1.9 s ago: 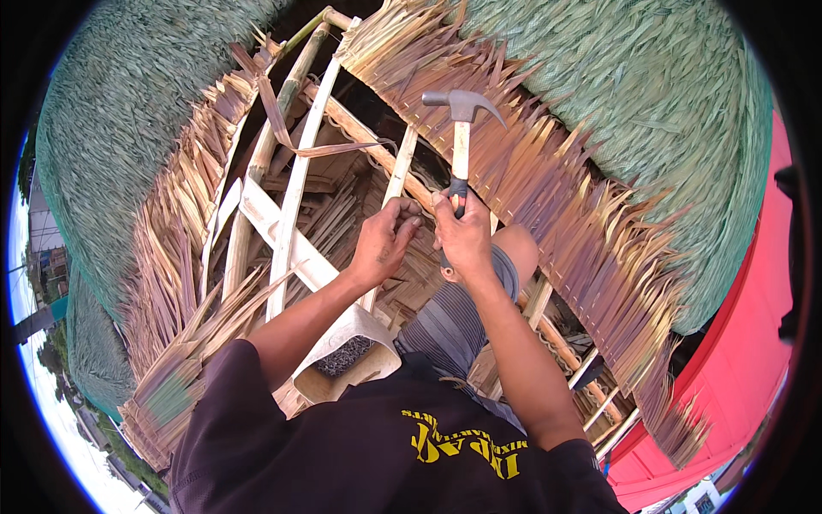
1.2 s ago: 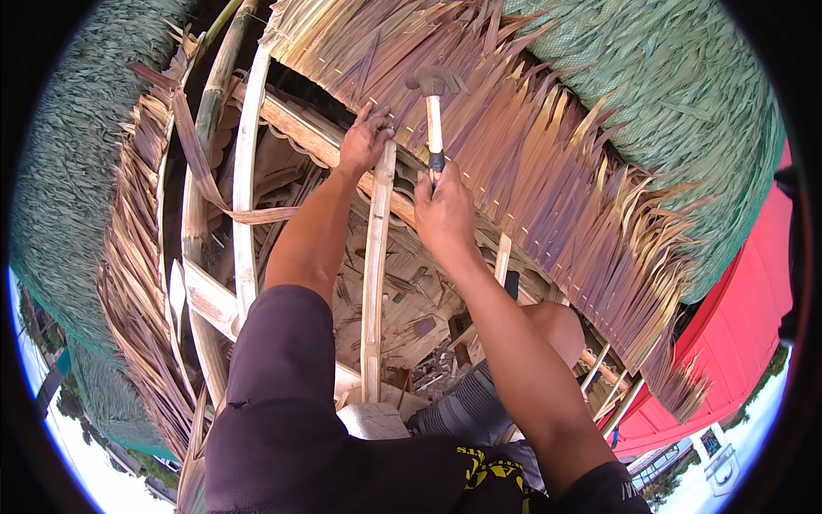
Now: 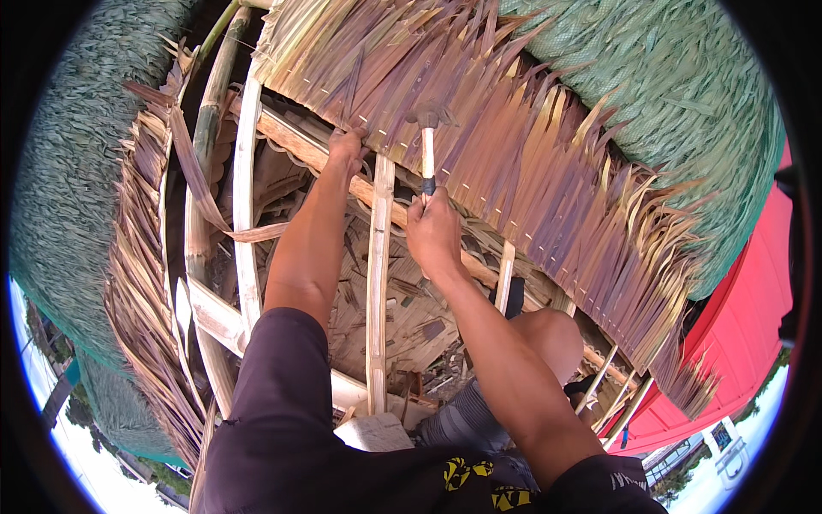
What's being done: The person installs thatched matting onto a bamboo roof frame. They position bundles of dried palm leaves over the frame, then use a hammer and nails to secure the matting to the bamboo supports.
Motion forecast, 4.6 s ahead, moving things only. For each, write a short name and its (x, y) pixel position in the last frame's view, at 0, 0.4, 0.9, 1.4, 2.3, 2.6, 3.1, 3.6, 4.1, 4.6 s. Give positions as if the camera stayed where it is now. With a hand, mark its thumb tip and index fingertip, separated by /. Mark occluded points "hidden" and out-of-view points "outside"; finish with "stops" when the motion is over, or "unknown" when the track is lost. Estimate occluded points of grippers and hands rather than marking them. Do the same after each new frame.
claw hammer with wooden handle and black grip: (428, 154) (427, 122) (402, 175) (432, 143) (395, 154) (344, 113) (276, 64) (273, 75) (266, 84) (367, 65)
left hand: (365, 127)/(357, 121) (370, 129)/(362, 121) (372, 129)/(365, 122) (398, 180)/(396, 166) (249, 75)/(244, 69) (262, 72)/(259, 69) (263, 75)/(260, 73) (262, 77)/(258, 74) (247, 87)/(250, 75) (253, 83)/(249, 70)
right hand: (417, 209)/(429, 206) (413, 184)/(424, 181) (405, 202)/(417, 199) (407, 169)/(411, 175) (395, 181)/(403, 179) (347, 140)/(362, 140) (292, 102)/(297, 81) (292, 104)/(298, 86) (285, 108)/(288, 82) (382, 117)/(384, 84)

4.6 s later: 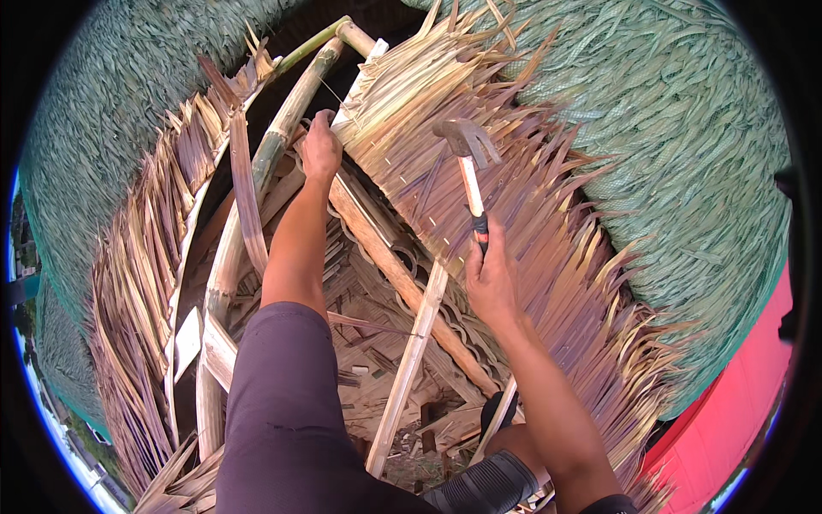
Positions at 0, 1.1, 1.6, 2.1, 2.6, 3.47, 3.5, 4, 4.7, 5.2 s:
claw hammer with wooden handle and black grip: (471, 185) (513, 387) outside outside outside (602, 487) (598, 481) (576, 444) (571, 432) (591, 456)
left hand: (333, 133)/(334, 118) (392, 373)/(382, 337) outside outside outside (566, 487)/(569, 481) (567, 471)/(570, 466) (551, 408)/(554, 404) (545, 399)/(544, 392) (534, 383)/(526, 376)
right hand: (469, 242)/(481, 210) (537, 414)/(535, 391) outside outside outside (574, 505)/(570, 506) (572, 499)/(569, 499) (560, 470)/(560, 468) (554, 457)/(554, 457) (570, 472)/(570, 472)

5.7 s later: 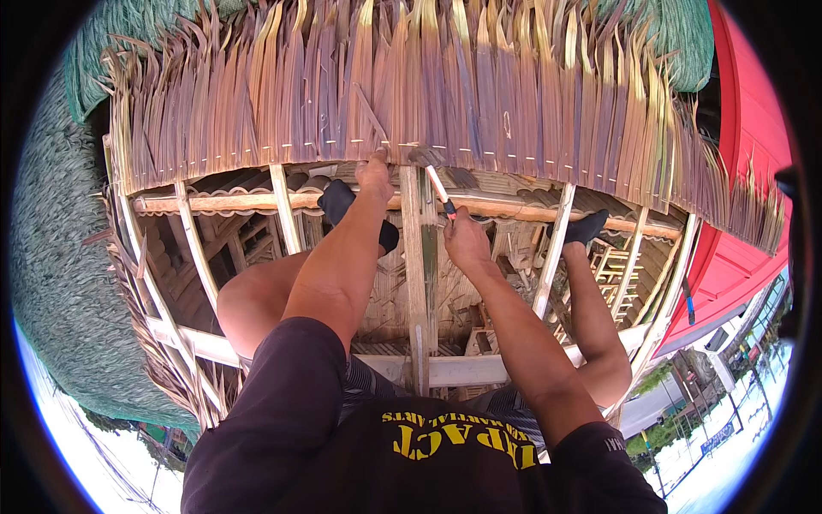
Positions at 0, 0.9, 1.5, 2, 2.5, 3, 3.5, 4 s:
claw hammer with wooden handle and black grip: (437, 184) (592, 199) (585, 206) (579, 203) (589, 246) (601, 198) (592, 242) (500, 441)
left hand: (383, 147)/(378, 151) (543, 213)/(545, 203) (561, 178)/(560, 170) (559, 183)/(554, 172) (528, 164)/(525, 162) (531, 166)/(527, 164) (524, 246)/(507, 217) (416, 497)/(414, 487)
right hand: (447, 209)/(460, 208) (570, 225)/(571, 231) (577, 238)/(582, 237) (568, 234)/(570, 241) (576, 248)/(582, 247) (592, 237)/(594, 239) (589, 280)/(586, 278) (518, 452)/(522, 428)

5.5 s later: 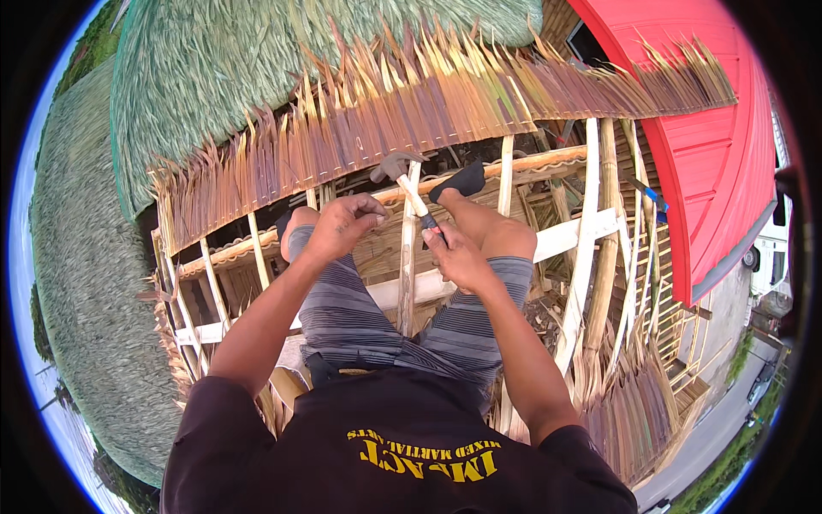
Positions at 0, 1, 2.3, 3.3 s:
claw hammer with wooden handle and black grip: (414, 198) (520, 144) (562, 138) (354, 156)
left hand: (378, 219)/(380, 213) (505, 139)/(503, 135) (486, 145)/(499, 136) (321, 144)/(334, 153)
right hand: (426, 233)/(435, 240) (525, 164)/(529, 165) (531, 149)/(536, 154) (395, 160)/(391, 139)

